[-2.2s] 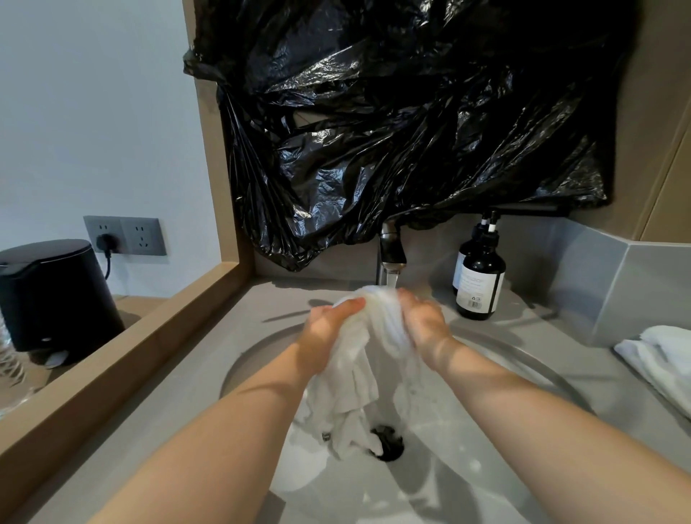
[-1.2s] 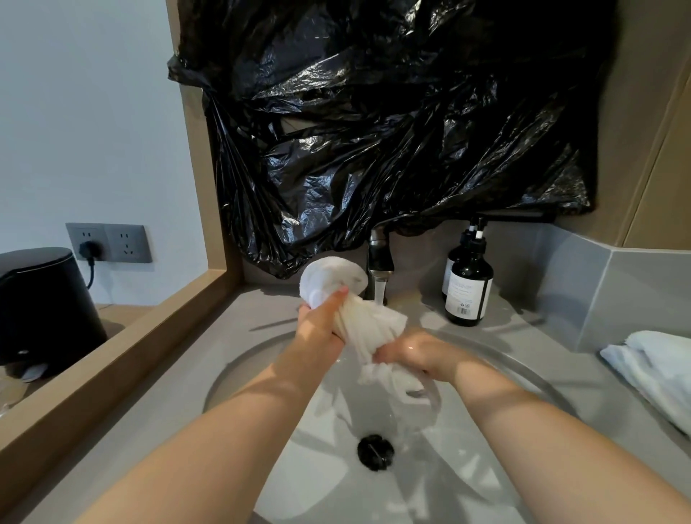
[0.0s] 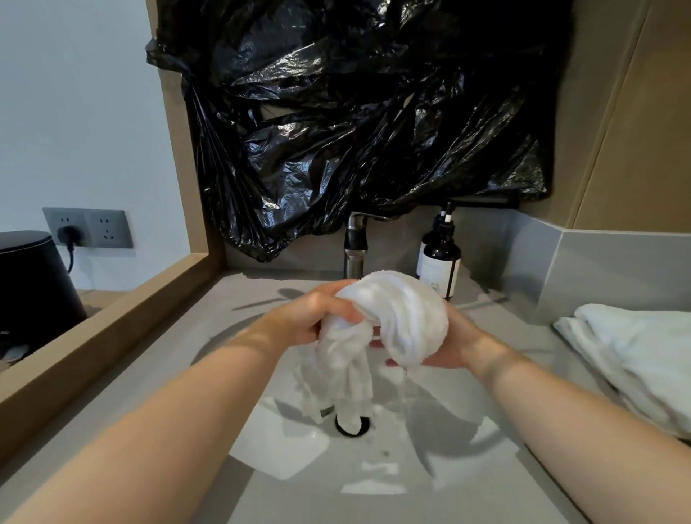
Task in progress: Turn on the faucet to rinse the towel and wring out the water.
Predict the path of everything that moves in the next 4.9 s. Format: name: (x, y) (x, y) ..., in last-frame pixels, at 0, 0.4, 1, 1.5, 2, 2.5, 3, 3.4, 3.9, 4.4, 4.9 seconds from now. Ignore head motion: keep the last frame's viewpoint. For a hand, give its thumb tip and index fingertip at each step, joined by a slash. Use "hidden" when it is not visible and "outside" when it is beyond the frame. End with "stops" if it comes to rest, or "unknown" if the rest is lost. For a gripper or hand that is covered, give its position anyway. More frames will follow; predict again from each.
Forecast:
wet white towel: (362, 324) (349, 345) (328, 389) (343, 387) (341, 373) (357, 341) (340, 362) (321, 399) (332, 392) (343, 385) (346, 396)
left hand: (362, 323)/(383, 302) (361, 337)/(353, 314) (356, 380)/(359, 366) (375, 364)/(379, 366) (370, 362)/(371, 345) (356, 360)/(360, 321) (324, 371)/(330, 358) (344, 393)/(352, 379) (360, 371)/(363, 356) (361, 364)/(366, 362) (366, 374)/(379, 358)
right hand: (401, 296)/(372, 314) (405, 320)/(361, 354) (370, 348)/(362, 316) (377, 330)/(370, 298) (418, 279)/(397, 324) (410, 335)/(367, 352) (375, 372)/(366, 337) (372, 355)/(364, 324) (381, 342)/(379, 311) (395, 312)/(393, 301) (402, 318)/(400, 310)

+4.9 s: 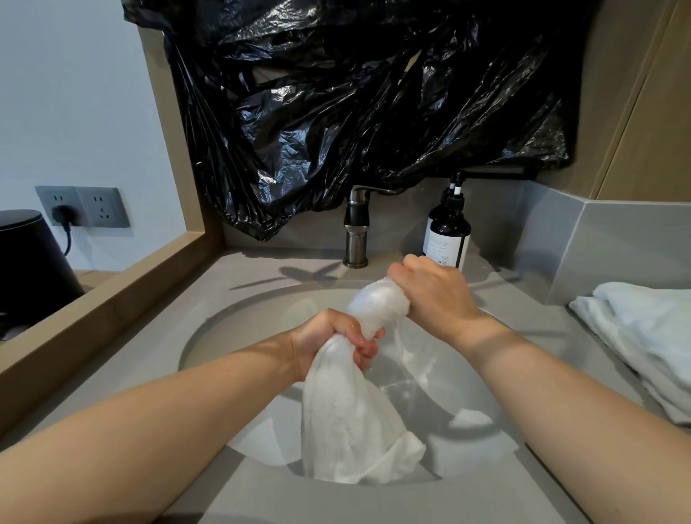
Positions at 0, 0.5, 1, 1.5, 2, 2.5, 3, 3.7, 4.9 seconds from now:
wet white towel: (345, 378) (342, 367) (382, 330) (362, 376) (357, 382) (371, 360) (384, 343) (345, 323) (358, 325)
left hand: (366, 356)/(381, 340) (370, 348)/(372, 337) (392, 356)/(370, 313) (385, 291)/(397, 347) (380, 286)/(395, 351) (353, 263)/(375, 291) (320, 237)/(358, 255) (335, 273)/(335, 286) (339, 266)/(350, 271)
right hand: (406, 298)/(403, 289) (418, 265)/(402, 297) (412, 277)/(404, 305) (416, 272)/(411, 279) (415, 272)/(411, 279) (435, 263)/(409, 280) (386, 277)/(350, 315) (350, 361)/(354, 347) (407, 275)/(378, 326)

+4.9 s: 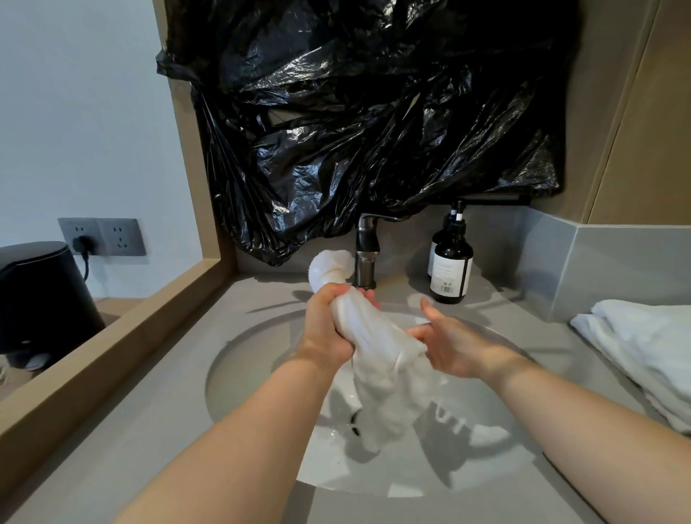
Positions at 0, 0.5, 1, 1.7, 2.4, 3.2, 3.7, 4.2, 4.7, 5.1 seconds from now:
wet white towel: (373, 346) (374, 342) (358, 337) (359, 352) (374, 315) (355, 311) (356, 324) (358, 326) (357, 339) (349, 309)
left hand: (353, 290)/(363, 295) (356, 291)/(354, 290) (356, 305)/(337, 299) (353, 320)/(330, 311) (396, 302)/(353, 308) (349, 282)/(355, 285) (365, 297)/(356, 295) (360, 306)/(349, 300) (351, 322)/(327, 313) (380, 303)/(341, 315)
right hand: (416, 297)/(391, 346) (387, 316)/(352, 366) (370, 364)/(371, 347) (377, 359)/(382, 344) (396, 358)/(407, 327) (413, 289)/(358, 329) (345, 379)/(352, 355) (371, 362)/(378, 339) (365, 376)/(377, 349) (384, 362)/(393, 322)

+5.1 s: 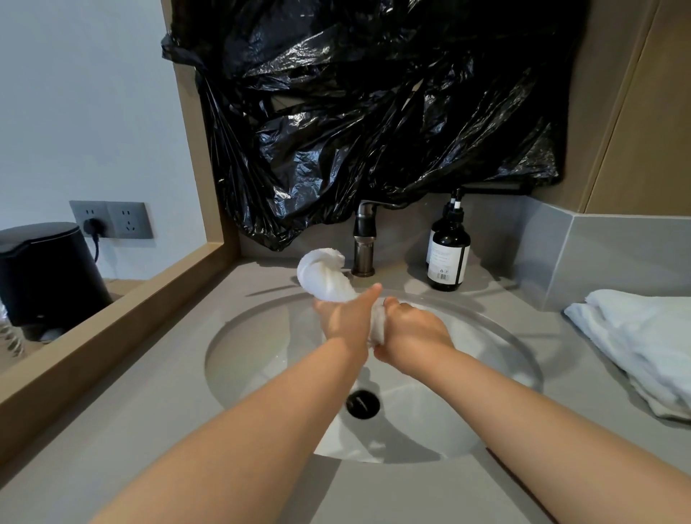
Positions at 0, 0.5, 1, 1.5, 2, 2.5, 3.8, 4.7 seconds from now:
wet white towel: (345, 292) (357, 302) (348, 275) (345, 279) (343, 291) (340, 294) (400, 327) (360, 331)
left hand: (375, 287)/(338, 298) (345, 282)/(326, 282) (377, 282)/(344, 264) (358, 301)/(341, 281) (352, 298)/(340, 292) (349, 309)/(340, 301) (364, 275)/(385, 251) (346, 364)/(358, 350)
right hand: (377, 344)/(388, 306) (403, 283)/(352, 333) (360, 339)/(366, 332) (359, 347)/(371, 339) (375, 345)/(375, 319) (380, 344)/(376, 325) (395, 274)/(347, 344) (395, 325)/(390, 294)

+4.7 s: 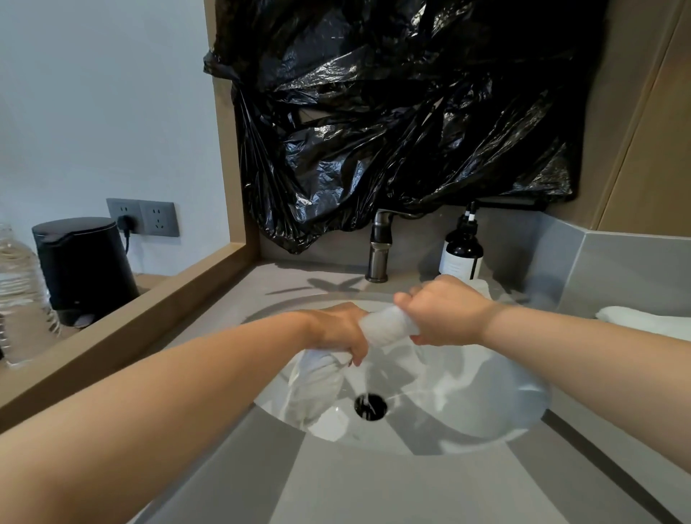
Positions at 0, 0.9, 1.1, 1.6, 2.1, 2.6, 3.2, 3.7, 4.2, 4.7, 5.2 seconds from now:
wet white towel: (373, 333) (400, 338) (413, 314) (400, 319) (375, 342) (355, 357) (358, 361) (379, 318) (363, 362) (360, 364) (349, 346)
left hand: (358, 363)/(370, 351) (370, 350)/(378, 327) (380, 310)/(383, 294) (362, 301)/(379, 295) (385, 363)/(386, 351) (374, 348)/(381, 338) (381, 356)/(379, 343) (367, 319)/(369, 302) (376, 376)/(389, 365) (384, 370)/(392, 362) (378, 326)/(375, 323)
right hand: (407, 329)/(403, 300) (401, 291)/(408, 319) (447, 287)/(415, 329) (429, 380)/(410, 336) (429, 314)/(413, 288) (399, 302)/(396, 284) (399, 324)/(389, 277) (414, 285)/(415, 305) (418, 297)/(427, 295) (416, 300)/(420, 300) (418, 184)/(404, 210)

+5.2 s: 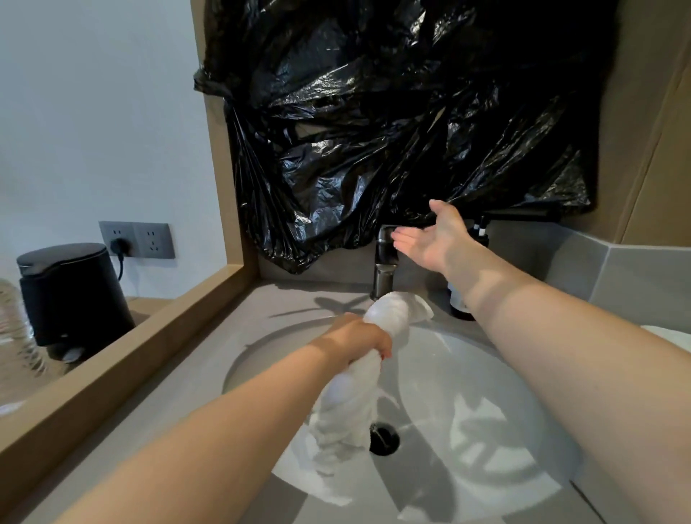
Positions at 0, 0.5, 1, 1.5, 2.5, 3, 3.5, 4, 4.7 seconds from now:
wet white towel: (356, 378) (343, 365) (350, 357) (355, 346) (366, 383) (379, 395) (367, 390) (375, 378) (376, 390)
left hand: (387, 356)/(383, 350) (366, 360)/(369, 347) (375, 330)/(375, 335) (354, 304)/(366, 303) (355, 317)/(349, 328) (363, 312)/(363, 315) (376, 302)/(392, 323) (364, 316)/(364, 304) (386, 331)/(390, 347)
right hand: (424, 199)/(409, 226) (389, 285)/(387, 299) (407, 325)/(399, 318) (402, 319)/(401, 320) (386, 330)/(388, 325) (384, 322)/(385, 346) (397, 315)/(384, 319) (401, 300)/(400, 312) (415, 309)/(400, 311)

